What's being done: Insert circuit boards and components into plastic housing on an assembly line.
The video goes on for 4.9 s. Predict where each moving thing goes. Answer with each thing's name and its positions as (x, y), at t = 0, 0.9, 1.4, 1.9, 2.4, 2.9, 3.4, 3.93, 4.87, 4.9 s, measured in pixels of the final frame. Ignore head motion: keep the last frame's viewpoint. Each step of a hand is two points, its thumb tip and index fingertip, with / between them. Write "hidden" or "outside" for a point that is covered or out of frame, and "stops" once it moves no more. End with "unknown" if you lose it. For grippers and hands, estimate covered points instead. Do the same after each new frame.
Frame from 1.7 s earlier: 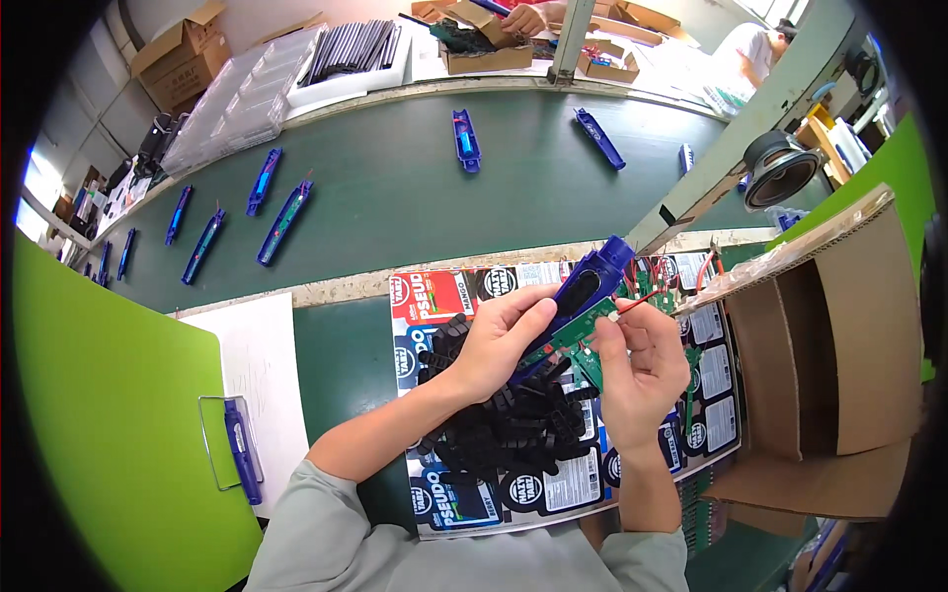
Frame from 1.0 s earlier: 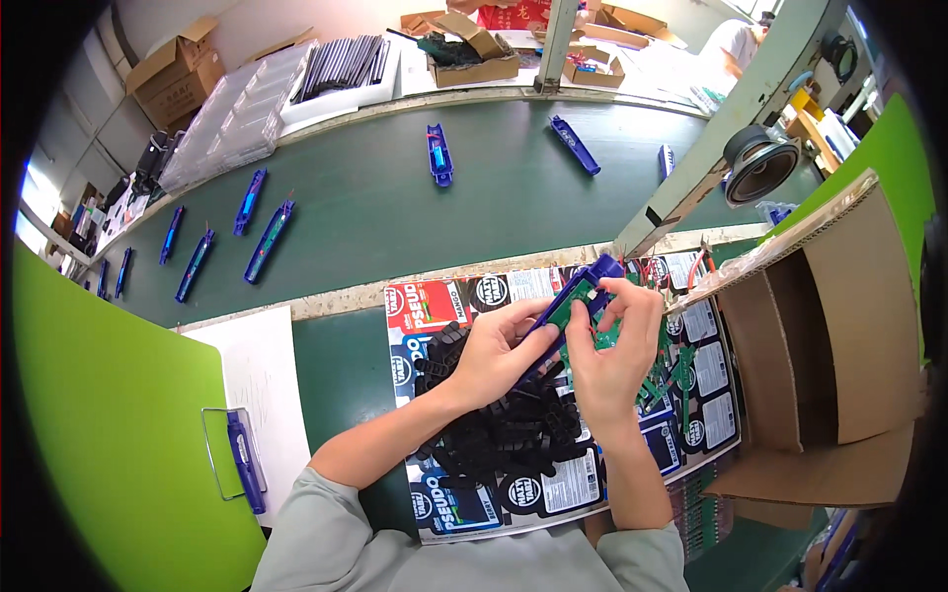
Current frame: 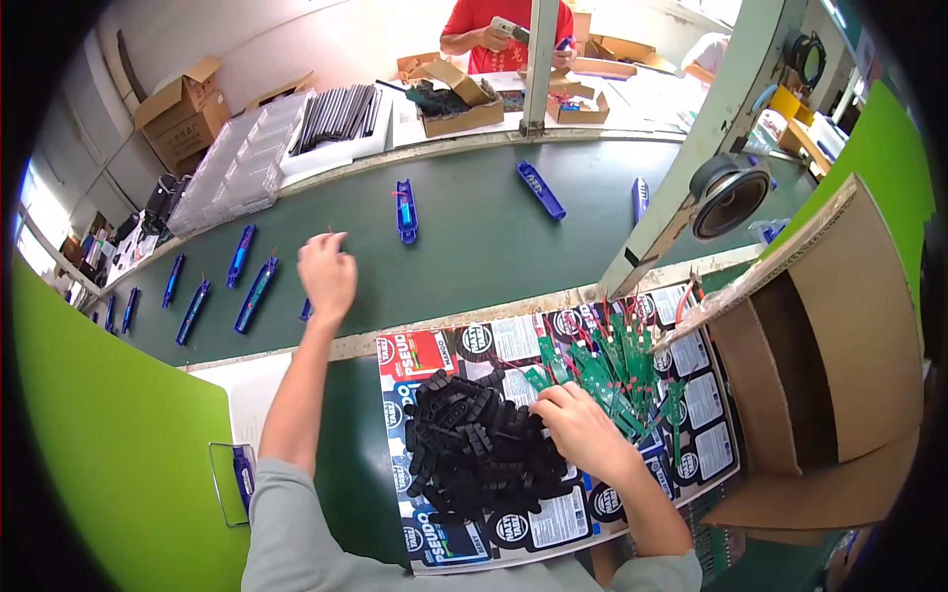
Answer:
blue plastic housing: (541, 191) (531, 228) (522, 344) (528, 368) (539, 358) (510, 349) (484, 345) (494, 349) (417, 263) (409, 261)
green circuit board with red wires: (333, 266) (296, 286) stops
green circuit board with red wires: hidden hidden hidden hidden (667, 392) (622, 409) (475, 375) (468, 375) (417, 257) (408, 256)
black oval button insert: (536, 411) (589, 397) (540, 350) (528, 369) (523, 346) (527, 342) (526, 326) (532, 334) hidden hidden
left hand: (345, 255)/(344, 236) (488, 238)/(490, 221) (500, 368)/(516, 333) (507, 369)/(505, 359) (504, 360)/(502, 352) (512, 360)/(518, 354) (494, 345)/(520, 332) (501, 353)/(525, 343) (414, 284)/(418, 268) (401, 275)/(403, 261)
right hand: (547, 423)/(537, 412) (598, 398)/(601, 382) (557, 346)/(564, 337) (548, 353)/(587, 325) (668, 388)/(677, 381) (651, 400)/(655, 374) (553, 353)/(564, 331) (548, 351)/(553, 329) (517, 407)/(518, 395) (515, 410)/(515, 398)

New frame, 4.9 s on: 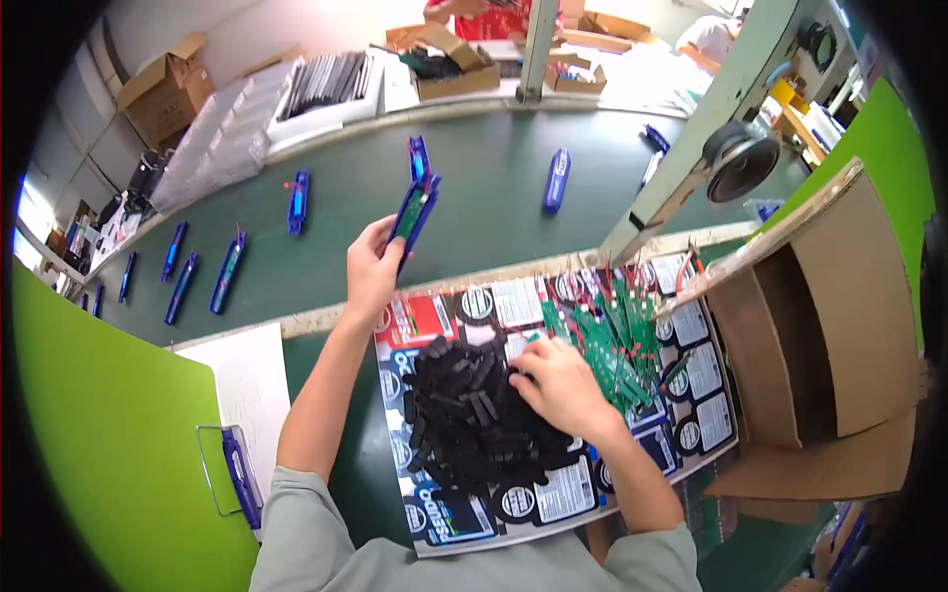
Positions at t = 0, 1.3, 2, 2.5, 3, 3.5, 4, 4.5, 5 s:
blue plastic housing: (413, 219) (247, 254) stops
blue plastic housing: (557, 181) (534, 194) (566, 317) (547, 307) (509, 301) (510, 300) (503, 309) (506, 311) (516, 309)
green circuit board with red wires: (410, 216) (248, 251) stops
green circuit board with red wires: hidden hidden hidden hidden (662, 383) (630, 343) (522, 331) (519, 334) (522, 304)
black oval button insert: hidden (593, 328) (560, 320) (516, 299) (495, 299) (518, 298) (528, 299) (527, 304) hidden
left hand: (398, 240)/(400, 226) (499, 214)/(505, 199) (543, 338)/(539, 323) (504, 318)/(504, 305) (484, 313)/(487, 303) (506, 319)/(515, 300) (497, 311)/(522, 297) (501, 315)/(523, 299) (506, 328)/(513, 295)
right hand: (518, 378)/(519, 365) (608, 320)/(610, 310) (569, 317)/(596, 307) (667, 336)/(673, 340) (667, 361)/(683, 353) (646, 336)/(662, 311) (544, 314)/(554, 292) (541, 317)/(547, 298) (542, 309)/(571, 268)

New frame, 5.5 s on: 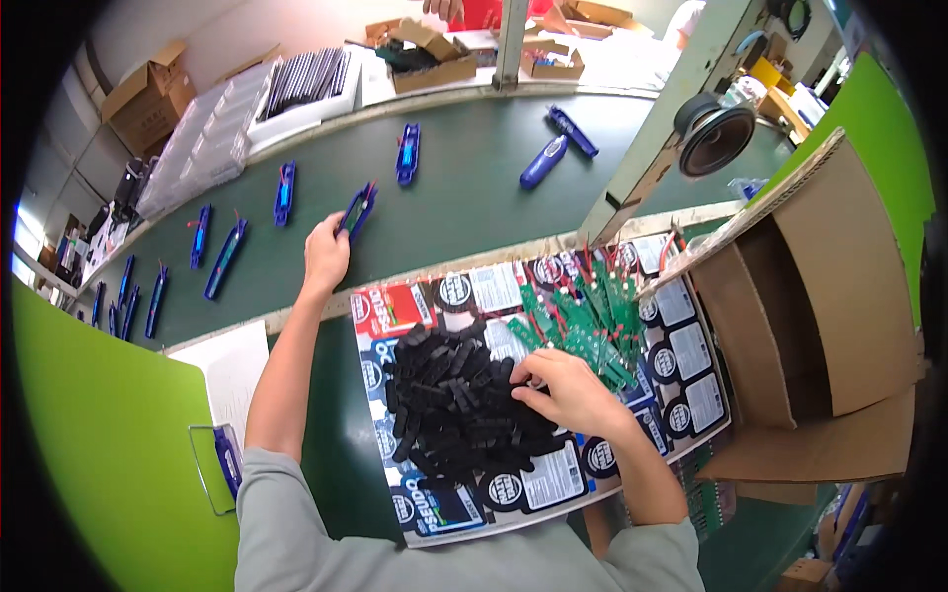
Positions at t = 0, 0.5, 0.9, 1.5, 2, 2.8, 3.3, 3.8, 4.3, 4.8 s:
blue plastic housing: (355, 215) (318, 238) stops
blue plastic housing: (544, 161) (544, 161) (538, 158) (531, 244) (538, 270) (550, 286) (547, 288) (555, 300) (503, 273) (486, 279)
green circuit board with red wires: (354, 215) (277, 251) stops
green circuit board with red wires: hidden hidden hidden hidden hidden hidden hidden hidden (628, 331) (622, 303)
black oval button insert: (521, 385) (585, 318) (625, 350) (583, 281) (539, 281) (545, 296) (549, 298) (541, 309) (489, 273) (489, 272)
left hand: (346, 230)/(348, 213) (402, 195)/(405, 171) (517, 180)/(514, 168) (508, 291)/(520, 256) (527, 301)/(530, 284) (525, 304)/(523, 298) (535, 312)/(532, 304) (518, 308)/(517, 294) (479, 288)/(487, 284) (485, 292)/(492, 284)
right hand: (523, 393)/(524, 378) (592, 326)/(594, 306) (622, 358)/(618, 349) (589, 285)/(594, 266) (560, 275)/(566, 267) (557, 289)/(567, 283) (566, 290)/(577, 286) (556, 295)/(589, 258) (626, 315)/(629, 312) (622, 301)/(626, 290)

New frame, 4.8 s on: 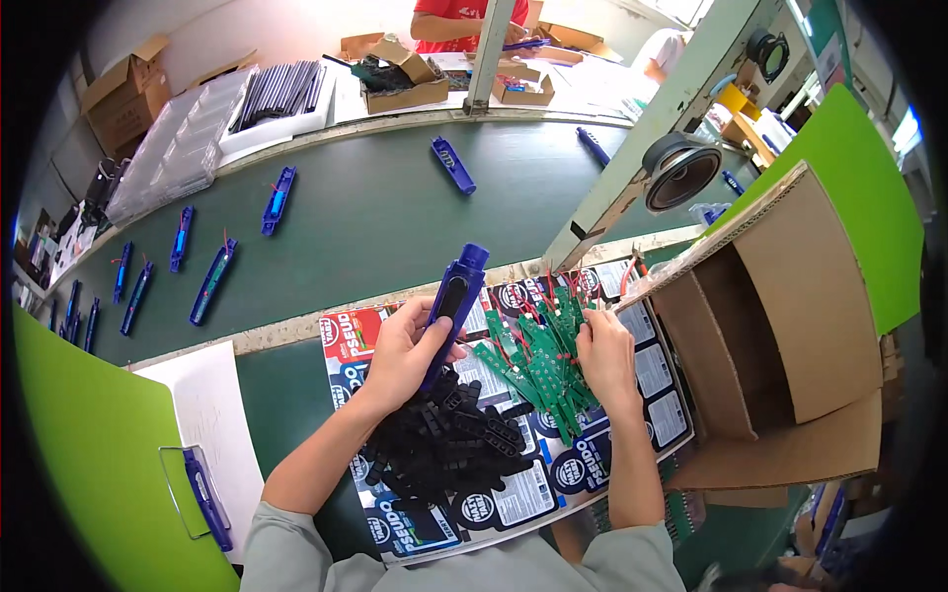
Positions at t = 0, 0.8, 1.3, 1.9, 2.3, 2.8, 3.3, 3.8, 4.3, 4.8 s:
blue plastic housing: (450, 306) (455, 322) (455, 325) (447, 323) (447, 320) (471, 321) (352, 239) (275, 244) (241, 266) (241, 266)
blue plastic housing: (453, 166) (453, 166) (453, 166) (453, 166) (453, 166) (453, 166) (453, 166) (453, 166) (336, 177) (354, 185)
green circuit board with red wires: (584, 326) (543, 316) (532, 322) (453, 343) (444, 346) (468, 325) (352, 231) (275, 242) (243, 260) (243, 260)
black oval button insert: (452, 297) (470, 313) (470, 315) (471, 310) (473, 310) hidden hidden hidden hidden hidden
left hand: (448, 318)/(454, 309) (464, 333)/(473, 325) (466, 332)/(476, 321) (453, 320)/(477, 306) (453, 321)/(478, 311) (471, 344)/(484, 319) (343, 247)/(351, 234) (268, 257)/(263, 240) (361, 199)/(348, 186) (353, 211)/(355, 192)
right hand: (584, 324)/(587, 313) (553, 322)/(554, 311) (552, 317)/(542, 316) (497, 332)/(505, 299) (489, 330)/(493, 302) (485, 323)/(518, 286) (576, 333)/(581, 324) (541, 356)/(548, 345) (495, 378)/(500, 365) (456, 366)/(458, 353)

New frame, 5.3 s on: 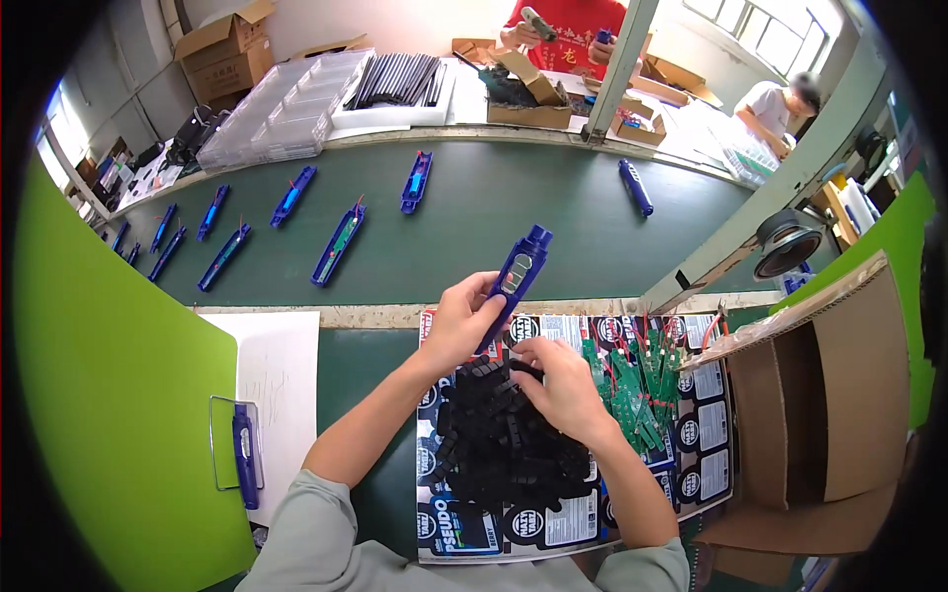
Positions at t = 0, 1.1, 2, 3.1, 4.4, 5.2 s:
blue plastic housing: (512, 284) (558, 320) (564, 324) (564, 334) (386, 228) (513, 183)
blue plastic housing: (635, 188) (635, 188) (635, 188) (635, 188) (635, 188) (611, 198)
green circuit board with red wires: hidden hidden (637, 375) (560, 354) hidden (350, 232)
black oval button insert: (524, 369) (554, 327) (546, 321) (571, 323) hidden hidden
black oval button insert: hidden hidden hidden hidden (543, 396) (614, 399)
left hand: (503, 298)/(510, 281) (542, 337)/(546, 320) (533, 334)/(540, 316) (549, 332)/(569, 317) (403, 213)/(404, 190) (553, 239)/(553, 231)
right hand: (517, 375)/(523, 358) (568, 322)/(574, 317) (640, 370)/(646, 361) (584, 342)/(593, 323) (541, 409)/(551, 395) (609, 412)/(613, 407)

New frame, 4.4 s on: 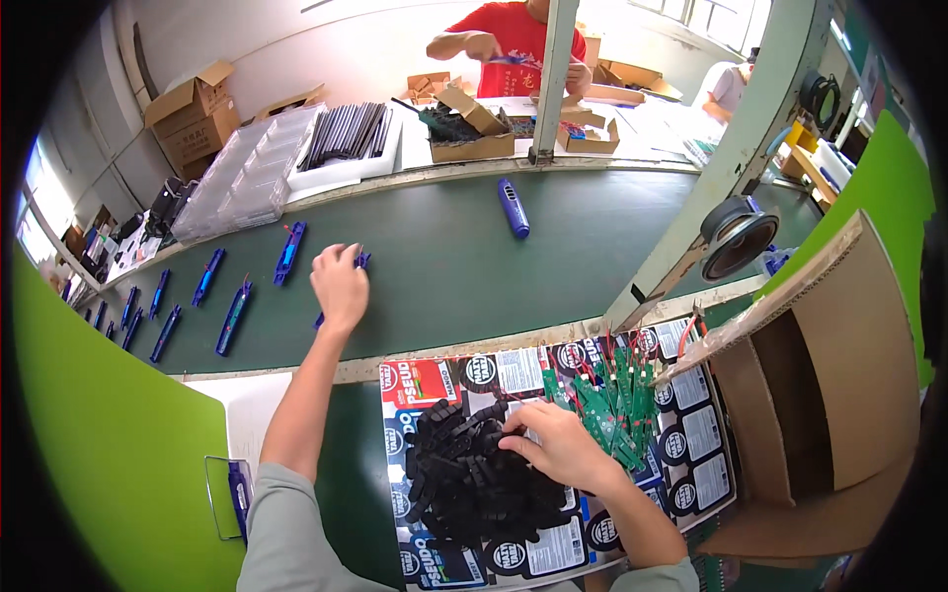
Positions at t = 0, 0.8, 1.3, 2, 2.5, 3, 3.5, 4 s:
blue plastic housing: (344, 286) (461, 222) hidden hidden hidden hidden hidden hidden
blue plastic housing: (512, 207) (530, 230) (512, 241) (510, 362) (520, 387) (475, 367) (492, 368) (507, 379)
green circuit board with red wires: hidden hidden hidden hidden hidden hidden (590, 430) (600, 404)
black oval button insert: (504, 434) (580, 427) (596, 418) (529, 358) (528, 382) (495, 340) (514, 351) (527, 365)
left hand: (358, 269)/(356, 246) (509, 271)/(508, 263) (522, 262)/(502, 245) (514, 376)/(522, 341) (512, 382)/(514, 363) (487, 352)/(493, 327) (500, 365)/(508, 339) (517, 380)/(526, 350)
right hand: (503, 446)/(512, 432) (575, 441)/(581, 435) (592, 428)/(597, 404) (546, 357)/(551, 345) (536, 368)/(579, 335) (592, 415)/(595, 406) (583, 433)/(592, 414) (621, 395)/(618, 373)

